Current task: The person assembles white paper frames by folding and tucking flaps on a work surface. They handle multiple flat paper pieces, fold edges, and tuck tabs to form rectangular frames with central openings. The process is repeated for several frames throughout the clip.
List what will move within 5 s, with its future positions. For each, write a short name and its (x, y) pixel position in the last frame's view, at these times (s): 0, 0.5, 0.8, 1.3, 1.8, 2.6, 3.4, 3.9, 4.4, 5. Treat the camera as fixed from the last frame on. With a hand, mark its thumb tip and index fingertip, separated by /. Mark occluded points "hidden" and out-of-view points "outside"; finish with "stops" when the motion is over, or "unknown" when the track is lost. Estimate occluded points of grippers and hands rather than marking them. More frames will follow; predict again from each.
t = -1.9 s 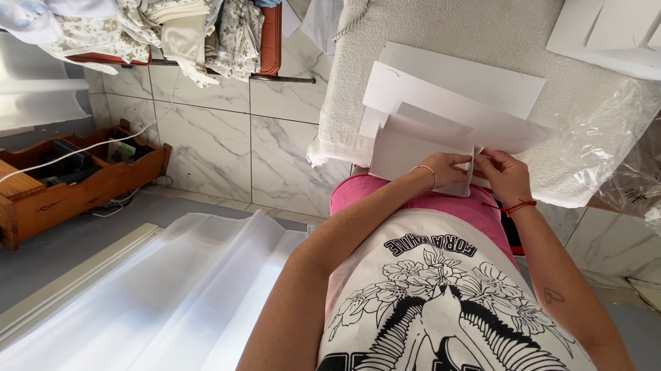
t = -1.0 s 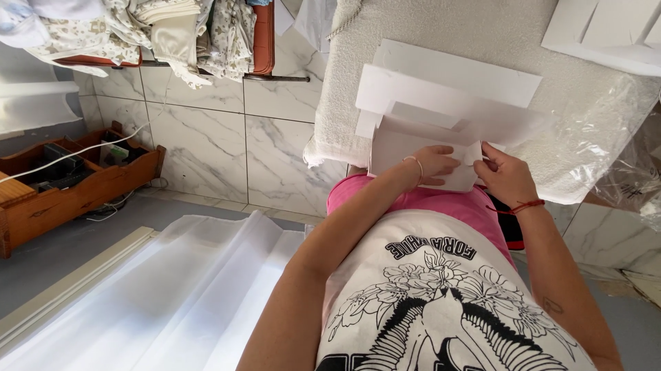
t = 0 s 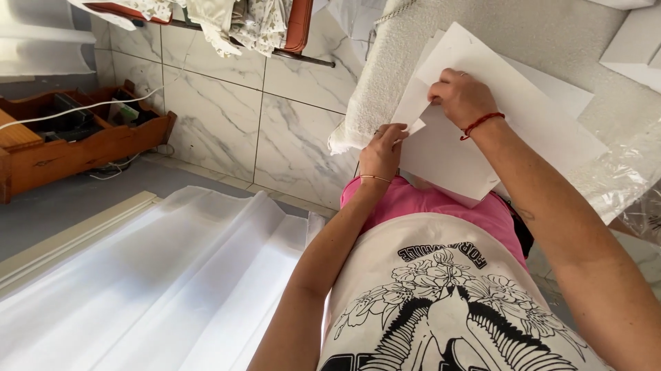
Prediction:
white cardboard window box: (470, 129) (469, 136) (465, 138) (469, 134) (470, 137) (475, 137) (488, 142) (472, 140) (473, 136) (476, 135)
left hand: (398, 141)/(405, 136) (409, 131)/(406, 126) (410, 119)/(398, 98) (408, 144)/(411, 118) (426, 117)/(427, 55) (435, 67)/(408, 55) (460, 119)/(439, 83) (472, 135)/(460, 87) (425, 88)/(419, 60) (454, 107)/(464, 66)
right hand: (431, 96)/(437, 100) (424, 112)/(425, 120) (424, 105)/(418, 110) (486, 96)/(496, 65) (487, 127)/(498, 78) (545, 87)/(576, 79) (559, 125)/(560, 127) (475, 135)/(493, 117) (520, 101)/(568, 75) (522, 104)/(551, 75)

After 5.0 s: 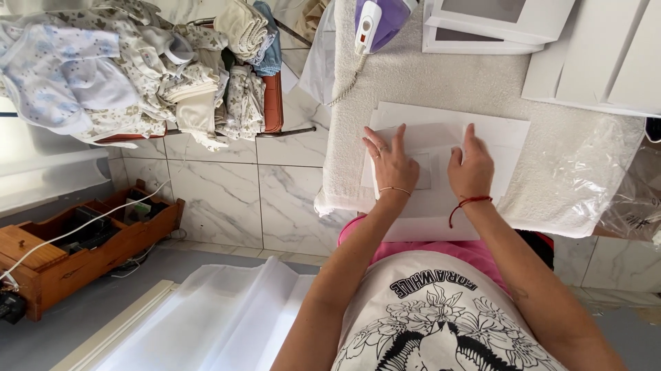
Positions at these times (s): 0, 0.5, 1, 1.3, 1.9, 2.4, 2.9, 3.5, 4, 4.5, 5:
white cardboard window box: (429, 183) (426, 187) (423, 185) (423, 190) (423, 193) (431, 193) (428, 194) (428, 196) stops
left hand: (405, 162)/(401, 130) (417, 166)/(399, 119) (481, 177)/(456, 162) (465, 177)/(458, 166) (457, 169)/(448, 171) (464, 173)/(456, 173) (461, 174)/(457, 174) (463, 187)/(462, 171) (471, 185)/(469, 167) (462, 184)/(464, 165) (431, 187)/(437, 171)
right hand: (458, 151)/(472, 126) (422, 158)/(446, 128) (476, 141)/(478, 131) (459, 142)/(469, 137) (460, 152)/(469, 139) (475, 146)/(476, 138) (475, 151)/(474, 141) (474, 164)/(467, 151) (475, 164)/(473, 159) (474, 168)/(472, 161) (456, 190)/(475, 138)

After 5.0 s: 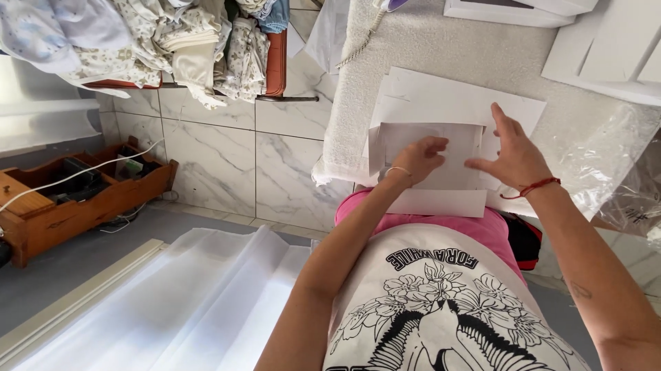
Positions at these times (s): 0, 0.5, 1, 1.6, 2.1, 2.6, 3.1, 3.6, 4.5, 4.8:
white cardboard window box: (431, 170) (423, 170) (419, 170) (428, 167) (432, 168) (440, 168) (439, 170) (443, 160) (440, 172) (434, 185)
left hand: (437, 158)/(445, 143) (370, 153)/(352, 134) (369, 154)/(368, 143) (378, 140)/(385, 137) (387, 140)/(393, 140) (393, 152)/(388, 149) (396, 142)/(391, 137) (405, 127)/(410, 99) (377, 170)/(395, 135) (375, 195)/(393, 182)
right hand: (464, 162)/(491, 107) (419, 137)/(405, 118) (398, 102)/(392, 109) (426, 100)/(401, 104) (407, 113)/(395, 124) (407, 121)/(401, 130) (409, 121)/(408, 115) (494, 154)/(493, 133) (502, 178)/(490, 137) (489, 213)/(477, 184)

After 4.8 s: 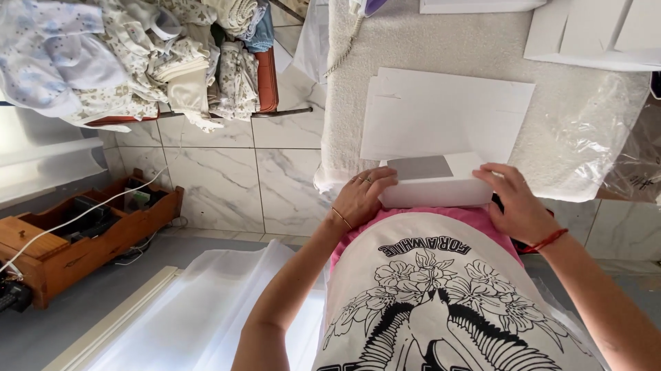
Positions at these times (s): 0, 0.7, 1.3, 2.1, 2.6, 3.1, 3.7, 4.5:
white cardboard window box: (434, 179) (521, 133) (538, 13) outside outside hidden hidden hidden
flat white die-cut box blank: (447, 117) (447, 117) (447, 117) (447, 117) (446, 123) (461, 152) (441, 119) (432, 104)
left hand: (377, 196)/(393, 180) (448, 189)/(431, 126) (390, 50)/(378, 20) (378, 142)/(365, 122) (376, 139)/(365, 126) (360, 148)/(369, 142) (389, 147)/(371, 116) (434, 166)/(409, 130)
right hand: (491, 200)/(476, 173) (569, 175)/(566, 172) (586, 71)/(602, 42) (520, 126)/(535, 104) (495, 154)/(518, 136) (534, 137)/(533, 125) (510, 152)/(513, 148) (438, 165)/(448, 135)

